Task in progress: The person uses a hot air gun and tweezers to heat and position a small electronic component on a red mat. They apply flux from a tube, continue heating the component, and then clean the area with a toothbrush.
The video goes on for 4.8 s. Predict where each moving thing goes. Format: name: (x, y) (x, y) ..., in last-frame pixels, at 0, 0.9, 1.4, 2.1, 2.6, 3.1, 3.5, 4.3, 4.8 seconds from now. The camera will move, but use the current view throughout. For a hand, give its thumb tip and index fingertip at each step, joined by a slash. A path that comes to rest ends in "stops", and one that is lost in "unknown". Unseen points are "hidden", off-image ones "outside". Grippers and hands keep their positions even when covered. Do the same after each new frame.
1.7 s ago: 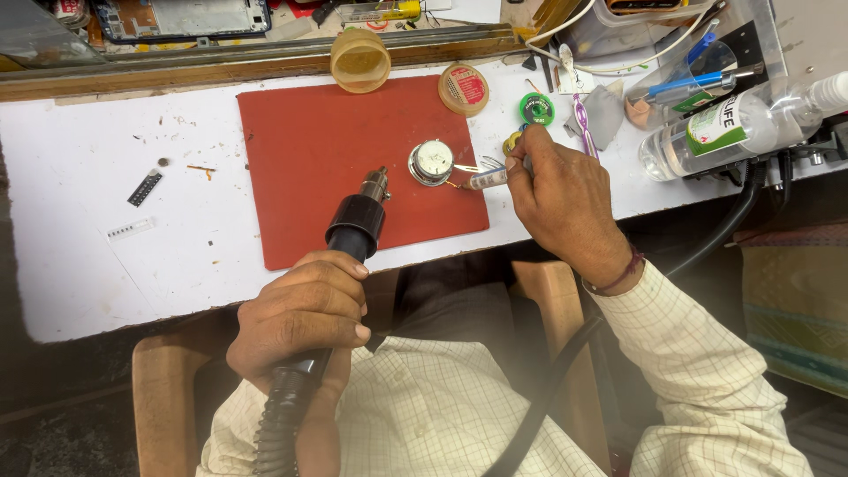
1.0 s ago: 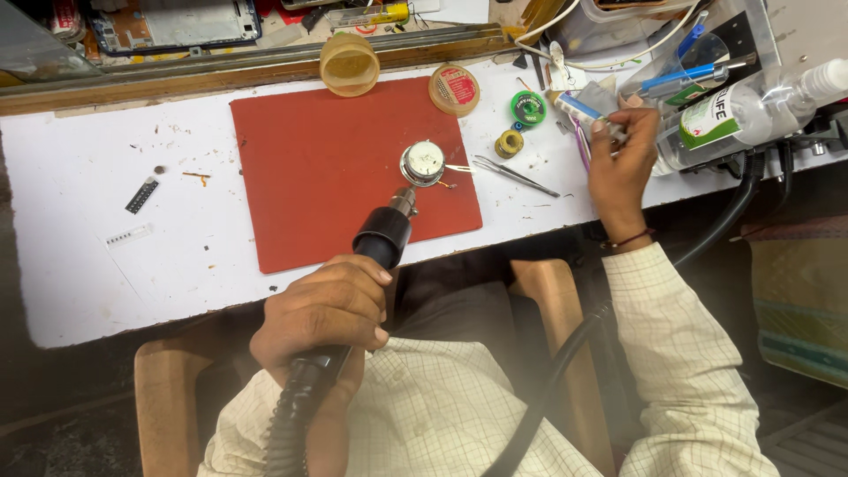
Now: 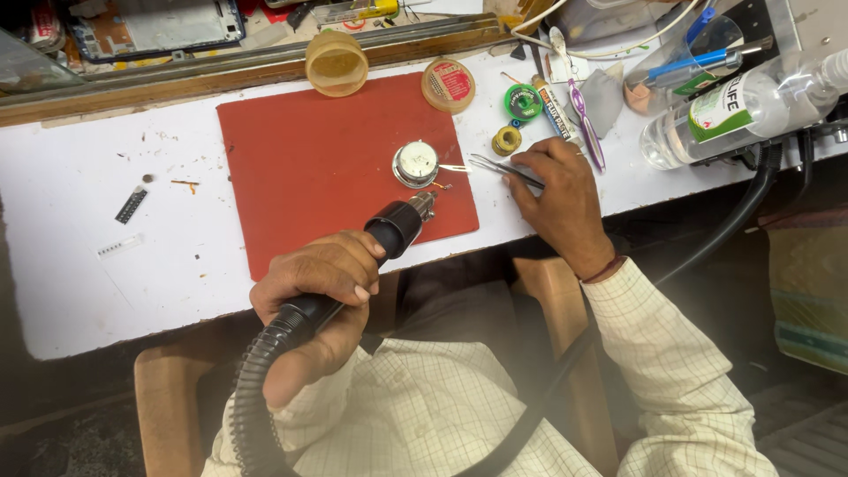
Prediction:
metal tweezers: (510, 172) (530, 156) (541, 147) (566, 157) (532, 175) (524, 188) (513, 193) stops
left hand: (264, 408)/(352, 297) (261, 420)/(351, 307) (271, 417)/(355, 305) (283, 415)/(364, 306) (292, 402)/(369, 300) (282, 392)/(363, 297) (283, 394)/(364, 296) (286, 394)/(366, 299) (290, 392)/(366, 297)
right hand: (508, 179)/(516, 161) (506, 163)/(511, 147) (541, 151)/(545, 138) (554, 166)/(546, 135) (517, 178)/(520, 155) (496, 191)/(499, 178) (488, 197)/(491, 185) stops

